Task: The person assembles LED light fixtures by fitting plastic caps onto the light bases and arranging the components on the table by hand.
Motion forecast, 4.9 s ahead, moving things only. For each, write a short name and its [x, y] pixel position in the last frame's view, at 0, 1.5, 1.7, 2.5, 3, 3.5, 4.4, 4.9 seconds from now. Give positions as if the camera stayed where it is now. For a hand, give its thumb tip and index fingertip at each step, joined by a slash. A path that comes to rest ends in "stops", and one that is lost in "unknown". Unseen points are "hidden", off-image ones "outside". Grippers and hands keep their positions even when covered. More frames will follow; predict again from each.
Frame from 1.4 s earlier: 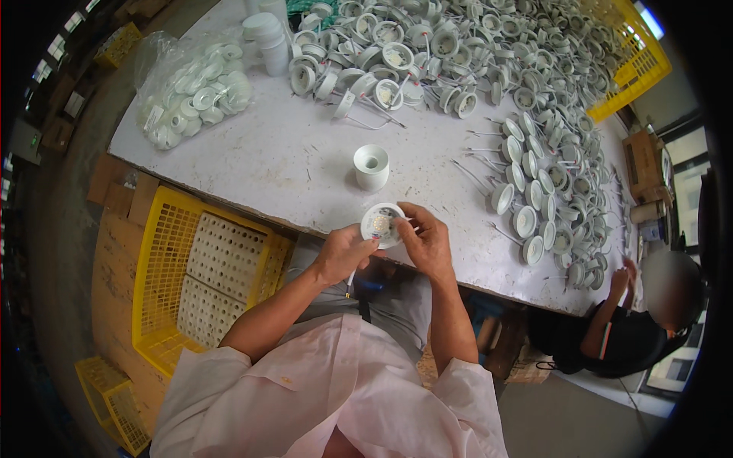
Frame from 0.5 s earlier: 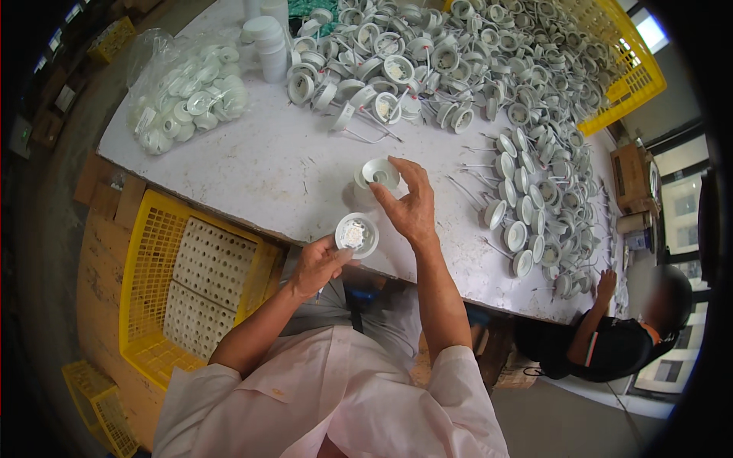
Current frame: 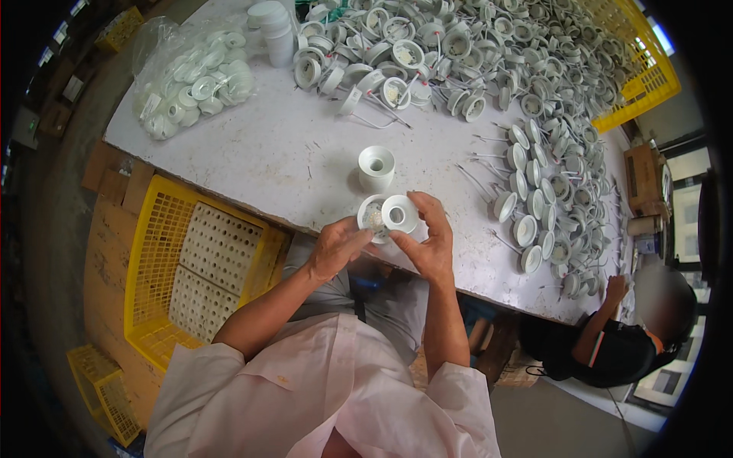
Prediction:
white LED light base with wire: [373, 218] [393, 235] [394, 234] [498, 260] [509, 251] stops
white plastic reflector cap: [399, 214] [392, 234] [393, 233] hidden hidden hidden hidden hidden
left hand: [368, 232]/[376, 228] [378, 239]/[381, 234] [382, 241]/[384, 237] [396, 250]/[399, 238] [387, 247]/[390, 238] [441, 269]/[445, 261] [521, 247]/[520, 235] [517, 247]/[518, 236]
right hand: [394, 234]/[411, 196] [403, 232]/[408, 225] [408, 239]/[415, 224] [481, 263]/[512, 260] [500, 266]/[525, 267] [530, 274]/[536, 274] [526, 260]/[526, 261] [524, 261]/[526, 265]

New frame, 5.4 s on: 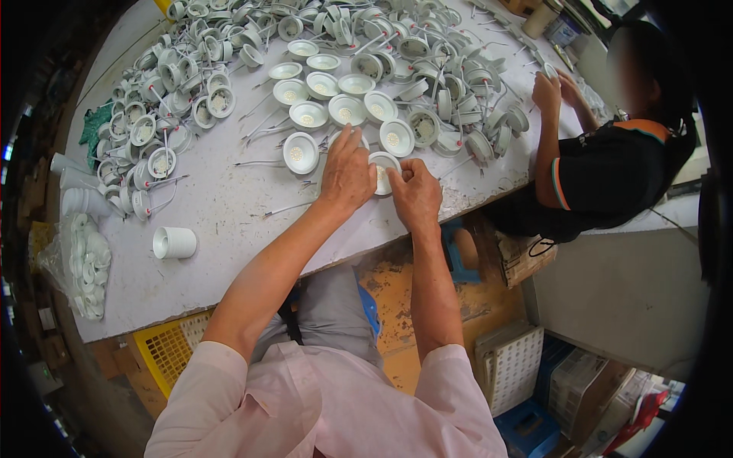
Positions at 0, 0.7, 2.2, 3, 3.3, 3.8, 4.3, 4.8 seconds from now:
white LED light base with wire: [338, 191] [338, 191] [341, 150] [333, 151] stops
white LED base with exposed board: [221, 101] [221, 101] [221, 101] [221, 101] [221, 101] [232, 113] [236, 219] [231, 269]
capped white LED fixture: [383, 173] [381, 172] [373, 133] [367, 138] stops
capped white LED fixture: [300, 152] [300, 152] hidden [306, 126] stops
capped white LED fixture: [349, 150] [349, 150] [344, 115] stops
left hand: [371, 167]/[363, 156] [337, 226]/[306, 171] unknown
right hand: [390, 173]/[402, 171] [372, 195]/[384, 154] [367, 146]/[367, 118] [282, 184]/[276, 162] [237, 124]/[241, 86] [236, 130]/[246, 89] [263, 232]/[256, 173] [261, 268]/[259, 223]

